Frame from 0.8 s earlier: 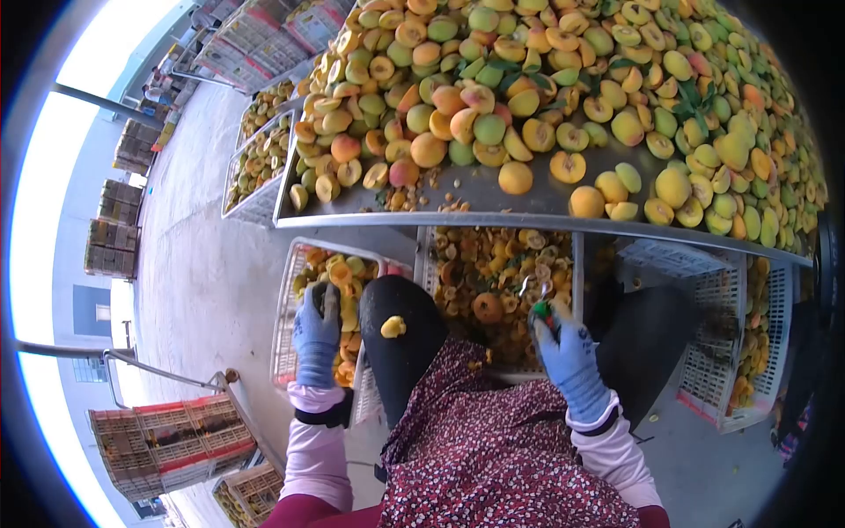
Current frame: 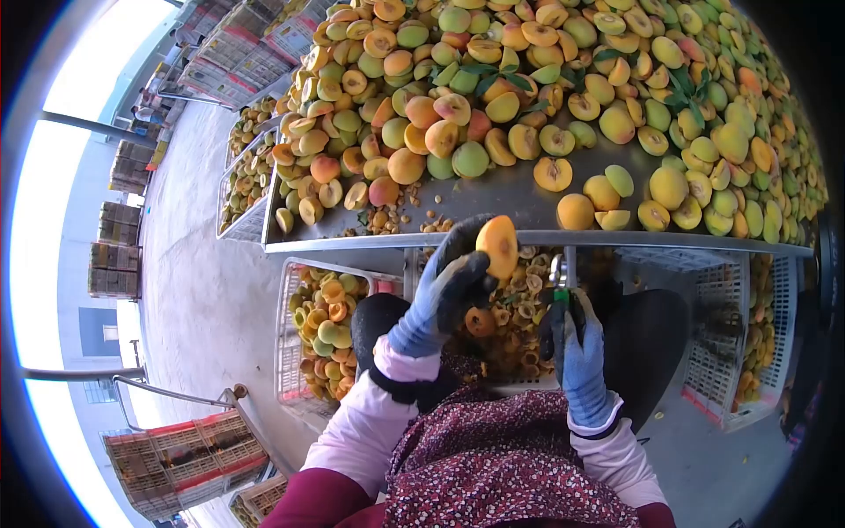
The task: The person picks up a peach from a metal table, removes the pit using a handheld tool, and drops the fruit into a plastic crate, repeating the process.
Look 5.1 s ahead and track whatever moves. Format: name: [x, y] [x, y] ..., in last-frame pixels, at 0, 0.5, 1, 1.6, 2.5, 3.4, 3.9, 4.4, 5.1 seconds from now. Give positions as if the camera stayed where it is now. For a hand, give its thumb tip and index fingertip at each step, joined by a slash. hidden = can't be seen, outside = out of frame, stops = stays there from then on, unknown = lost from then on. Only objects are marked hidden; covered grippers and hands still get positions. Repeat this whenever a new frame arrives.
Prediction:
green-handled pitting tool: [561, 290] [500, 366] [512, 344] [537, 324] [553, 286] [486, 377] [487, 389] [506, 354] [508, 332]
orange peach half: [496, 247] [489, 346] [439, 353] [381, 350] hidden hidden hidden hidden hidden
green-yellow peach half: [470, 160] [470, 160] [470, 160] [470, 160] [513, 308] [440, 395] [454, 393] [420, 363] [402, 372]
left hand: [486, 257]/[493, 229] [478, 322]/[492, 305] [433, 343]/[450, 317] [366, 331]/[365, 317] [522, 318]/[521, 271] [446, 347]/[472, 332] [461, 332]/[497, 332] [401, 317]/[440, 313] [403, 336]/[418, 317]
right hand: [552, 317]/[551, 303] [493, 383]/[504, 363] [519, 359]/[519, 356] [532, 339]/[543, 332] [540, 307]/[539, 284] [483, 396]/[493, 366] [500, 377]/[478, 413] [503, 370]/[509, 366] [498, 352]/[513, 340]

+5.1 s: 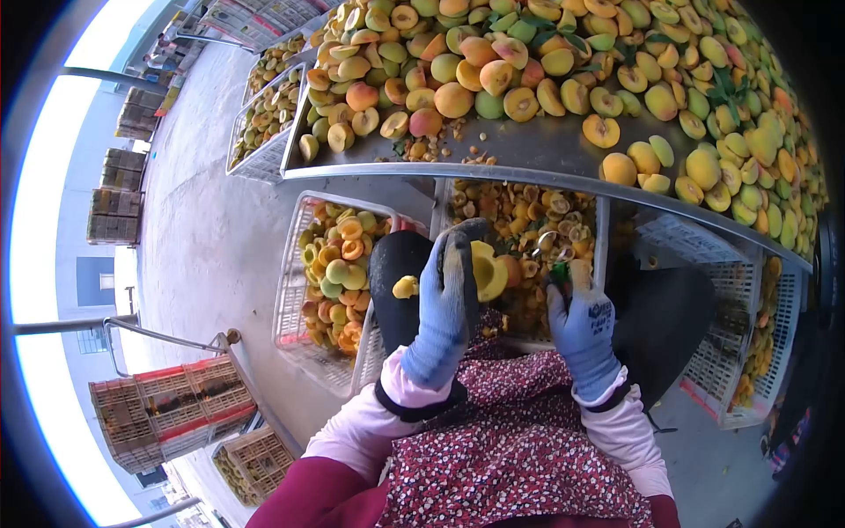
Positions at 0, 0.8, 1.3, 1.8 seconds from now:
green-handled pitting tool: [558, 269] [579, 241] [535, 261] [539, 313]
blushed orange peach half: [453, 100] [468, 102] [521, 230] [539, 264]
left hand: [459, 252]/[473, 236] [472, 102]/[454, 87] [509, 204]/[520, 194] [531, 241]/[542, 231]
right hand: [547, 289]/[562, 279] [577, 257]/[582, 240] [532, 278]/[546, 260] [549, 303]/[525, 336]

